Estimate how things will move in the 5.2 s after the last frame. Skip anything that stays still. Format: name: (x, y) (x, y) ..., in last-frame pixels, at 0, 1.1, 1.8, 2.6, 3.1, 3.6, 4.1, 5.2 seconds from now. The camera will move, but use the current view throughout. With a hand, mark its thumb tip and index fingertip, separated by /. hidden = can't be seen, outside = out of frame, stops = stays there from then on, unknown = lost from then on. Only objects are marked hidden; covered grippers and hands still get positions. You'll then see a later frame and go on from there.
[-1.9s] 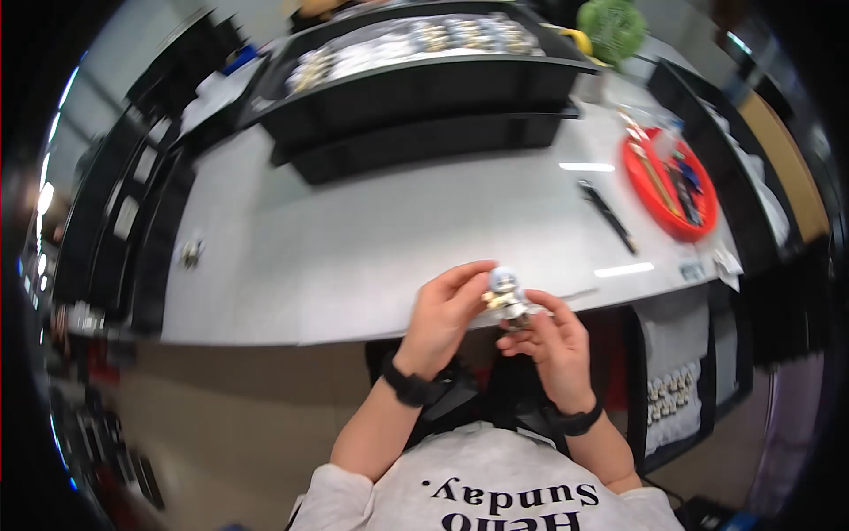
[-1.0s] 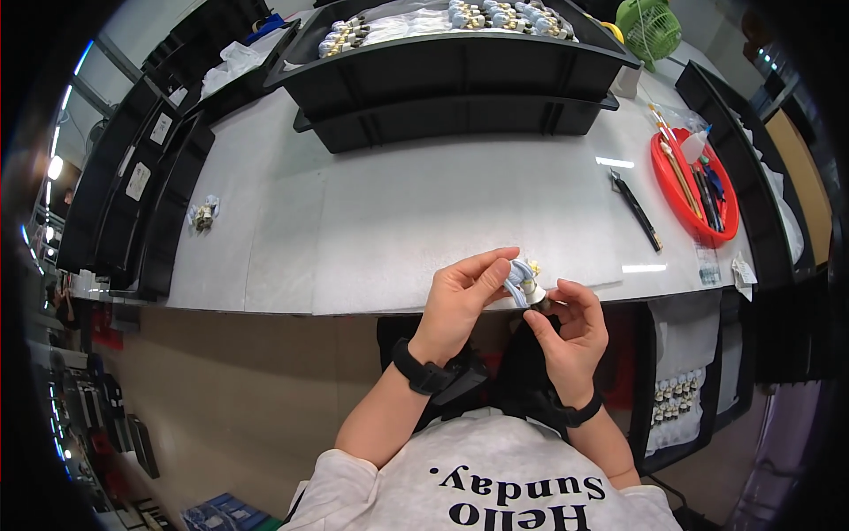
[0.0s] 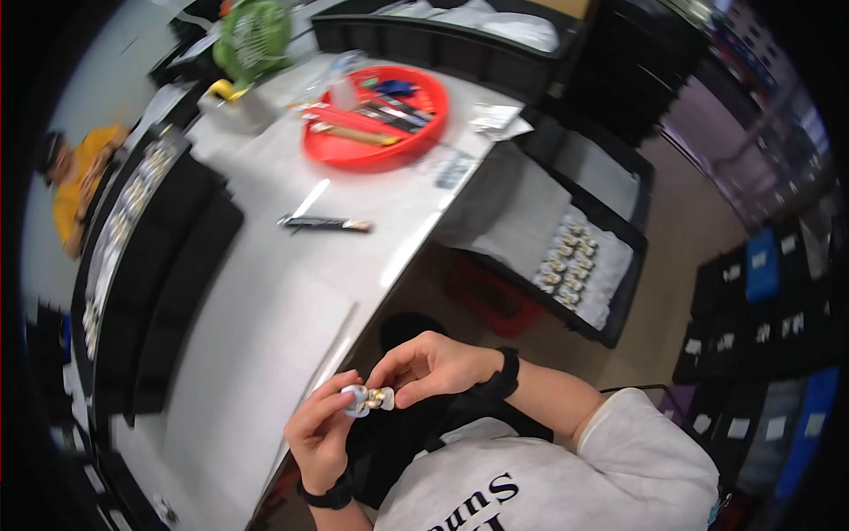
small blue-haired figurine: (370, 398) (581, 223) hidden hidden hidden hidden hidden hidden
white foam sheet: (511, 212) (511, 212) (527, 206) (596, 267) (557, 200) (525, 203) stops
left hand: (353, 409)/(355, 393) (292, 377)/(292, 366) (300, 376)/(302, 368) stops
right hand: (399, 400)/(372, 385) (584, 220)/(582, 213) (480, 193)/(485, 196) (640, 318)/(632, 302) (533, 176)/(538, 170) (573, 285)/(558, 274) (591, 292)/(580, 282) (471, 236)/(468, 224)

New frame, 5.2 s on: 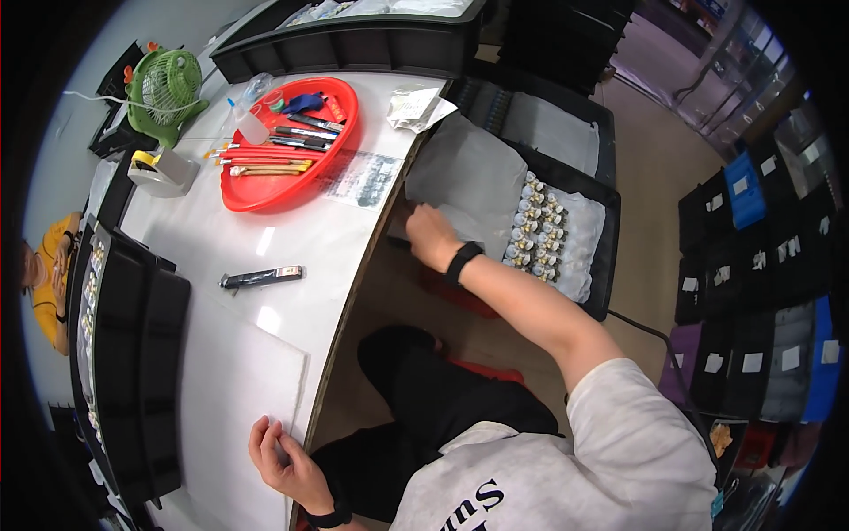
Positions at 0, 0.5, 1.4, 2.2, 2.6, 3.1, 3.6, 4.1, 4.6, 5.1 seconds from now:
white foam sheet: (467, 186) (472, 182) (565, 227) (552, 241) (557, 242) (558, 234) (560, 234) (557, 233) (556, 223) (554, 220)
left hand: (279, 435)/(276, 425) (280, 436)/(279, 425) (282, 435)/(279, 425) (277, 442)/(274, 432) (274, 441)/(274, 430) (275, 437)/(274, 428) (277, 437)/(276, 427) (276, 436)/(274, 427) (280, 435)/(276, 425) (302, 428)/(295, 420)
right hand: (418, 236)/(411, 224) (392, 208)/(390, 204) (621, 272)/(618, 265) (555, 213)/(556, 196) (548, 232)/(551, 207) (543, 280)/(549, 234) (544, 285)/(548, 239) (538, 254)/(548, 224) (534, 271)/(551, 227) (542, 255)/(543, 228)

